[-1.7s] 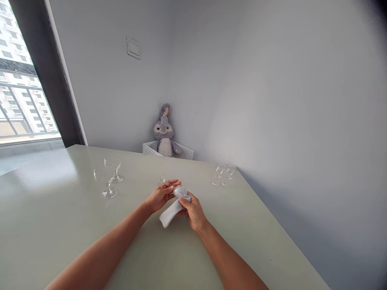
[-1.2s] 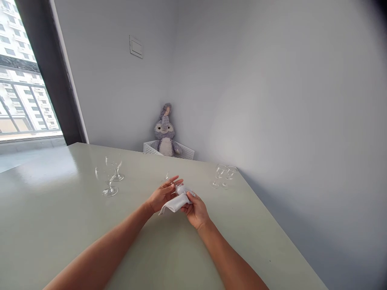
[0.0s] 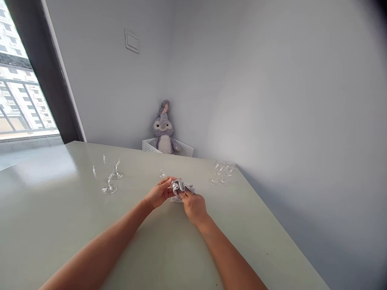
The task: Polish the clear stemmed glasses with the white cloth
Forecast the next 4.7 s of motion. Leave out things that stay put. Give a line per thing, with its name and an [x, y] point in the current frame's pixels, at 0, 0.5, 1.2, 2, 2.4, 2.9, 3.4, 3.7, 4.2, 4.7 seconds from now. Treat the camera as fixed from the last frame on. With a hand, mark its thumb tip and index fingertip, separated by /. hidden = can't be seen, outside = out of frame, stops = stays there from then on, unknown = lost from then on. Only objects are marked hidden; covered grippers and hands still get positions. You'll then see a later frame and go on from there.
white cloth: [181, 190] [183, 186] [184, 199] [190, 188] [186, 188] [160, 209] [173, 221] stops
clear stemmed glass: [172, 184] [162, 180] [181, 189] [185, 197] [179, 188] [150, 171] [183, 188] [222, 177] [232, 179] [229, 182]
left hand: [172, 180]/[177, 180] [163, 175]/[165, 177] [179, 187]/[182, 185] [180, 191]/[184, 186] [182, 187]/[180, 182] [156, 171]/[141, 164] [187, 197]/[179, 177] [184, 192]/[180, 178] [183, 190]/[178, 176] [181, 194]/[179, 180]
right hand: [183, 198]/[175, 191] [182, 195]/[177, 186] [196, 183]/[187, 184] [188, 187]/[189, 184] [182, 194]/[185, 188] [163, 224]/[164, 198] [184, 193]/[183, 195] [214, 182]/[212, 185] [229, 185]/[226, 186] [224, 185]/[237, 188]

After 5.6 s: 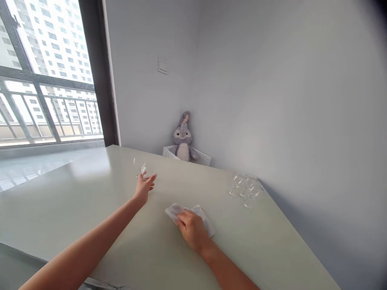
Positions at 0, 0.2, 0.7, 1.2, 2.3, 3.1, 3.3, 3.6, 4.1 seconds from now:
white cloth: [191, 217] [199, 205] [192, 208] [194, 207] [191, 210] [188, 205] [191, 203] [189, 208] [198, 200]
clear stemmed glass: [141, 172] [173, 177] [182, 192] [190, 191] [187, 192] [185, 192] [186, 193] [186, 193] [182, 191]
left hand: [155, 175]/[148, 172] [178, 183]/[170, 173] [184, 201]/[187, 185] [188, 201]/[189, 192] [187, 190]/[190, 190] [186, 189]/[189, 194] [186, 189]/[193, 194] [188, 194]/[193, 189] [179, 183]/[186, 188]
right hand: [178, 219]/[179, 227] [205, 194]/[204, 205] [189, 203]/[185, 199] [203, 195]/[198, 198] [198, 197]/[194, 200] [184, 212]/[184, 199] [189, 205]/[187, 200] [195, 201]/[190, 199] [197, 207]/[189, 198]

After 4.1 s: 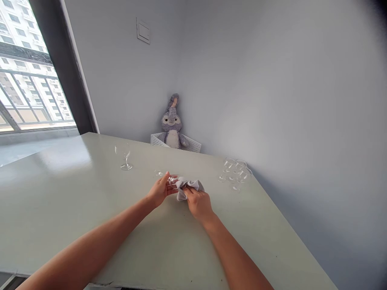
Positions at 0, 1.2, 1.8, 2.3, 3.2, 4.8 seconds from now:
white cloth: [189, 188] [187, 195] [184, 194] [177, 210] stops
clear stemmed glass: [172, 180] [182, 190] [179, 191] [175, 183] [211, 173] hidden
left hand: [169, 172]/[176, 177] [180, 184]/[187, 181] [179, 196]/[186, 191] [177, 190]/[185, 189] [178, 189]/[190, 185] [120, 163]/[111, 161]
right hand: [188, 195]/[180, 187] [196, 181]/[188, 182] [184, 191]/[181, 191] [189, 189]/[183, 193] [203, 179]/[202, 180] unknown

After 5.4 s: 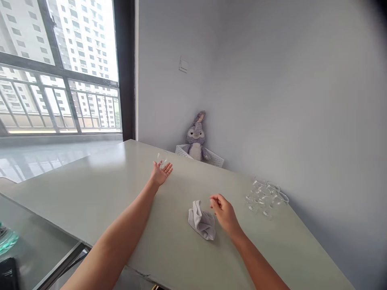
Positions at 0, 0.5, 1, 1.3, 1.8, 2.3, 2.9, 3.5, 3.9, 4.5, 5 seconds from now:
white cloth: [202, 221] [203, 215] [206, 201] [207, 203] [203, 213] [208, 210] [200, 212] [204, 208] [206, 194] [210, 207] [221, 203]
clear stemmed glass: [162, 162] [182, 170] [204, 187] [206, 191] [210, 191] [210, 192] [208, 193] [200, 191] [193, 187] [204, 197] [212, 193]
left hand: [155, 161]/[162, 161] [176, 164]/[180, 168] [202, 183]/[205, 183] [208, 190]/[209, 186] [209, 191]/[213, 187] [210, 194]/[213, 186] [208, 190]/[212, 189] [195, 179]/[194, 189] [192, 182]/[191, 190] [201, 187]/[199, 197] [202, 193]/[207, 188]
right hand: [212, 201]/[212, 204] [211, 203]/[214, 209] [219, 200]/[212, 195] [205, 207]/[204, 197] [215, 201]/[207, 197] [219, 198]/[211, 196] [206, 208]/[203, 200] [208, 206]/[207, 213] [203, 211]/[201, 196] [218, 197]/[205, 197] [223, 197]/[221, 196]

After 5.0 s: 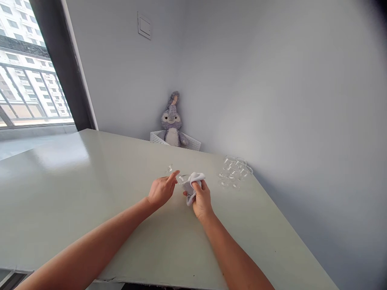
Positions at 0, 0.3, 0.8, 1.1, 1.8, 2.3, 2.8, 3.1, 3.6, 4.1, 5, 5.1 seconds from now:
white cloth: [193, 186] [193, 181] [201, 178] [196, 178] [194, 182] [186, 187] [166, 194] [156, 207] [164, 211] stops
clear stemmed glass: [183, 179] [183, 183] [191, 183] [191, 179] [195, 176] [175, 183] [162, 171] [154, 162] [185, 193] [213, 180] [237, 186] [237, 186]
left hand: [174, 180]/[179, 174] [174, 181]/[178, 178] [181, 191]/[183, 193] [181, 191]/[184, 192] [182, 183]/[181, 179] [179, 175]/[178, 173] [168, 166]/[161, 161] [152, 158]/[147, 153] [188, 207]/[189, 181] [184, 193]/[186, 174] [176, 178]/[177, 173] [174, 176]/[174, 172]
right hand: [194, 181]/[193, 179] [190, 184]/[191, 180] [206, 176]/[199, 175] [203, 179]/[192, 176] [191, 182]/[187, 185] [180, 193]/[180, 184] [170, 209]/[167, 203] [160, 221]/[162, 203] [182, 190]/[181, 193] [204, 184]/[203, 181] [231, 197]/[232, 196] [214, 204]/[213, 203]

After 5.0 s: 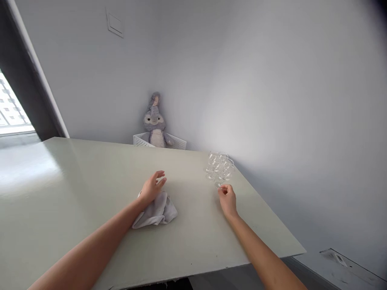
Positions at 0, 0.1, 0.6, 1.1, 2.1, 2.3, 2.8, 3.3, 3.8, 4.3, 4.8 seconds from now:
white cloth: [157, 211] [157, 211] [164, 199] [182, 193] [184, 167] [171, 161] [70, 163] outside [157, 189] [105, 210] [68, 201]
left hand: [165, 179]/[165, 174] [163, 177]/[162, 173] [145, 168]/[145, 166] [142, 170]/[142, 166] [194, 175]/[188, 166] [180, 166]/[176, 160] [94, 162]/[81, 161] [14, 187]/outside [164, 202]/[163, 188] [117, 228]/[116, 208] [90, 209]/[89, 195]
right hand: [217, 188]/[218, 187] [203, 197]/[202, 196] [169, 197]/[171, 204] [179, 187]/[177, 186] [198, 188]/[194, 187] [198, 188]/[194, 188] [196, 189]/[194, 190] [191, 193]/[188, 192] [196, 190]/[192, 189] [198, 189]/[195, 188] [194, 190]/[190, 189]

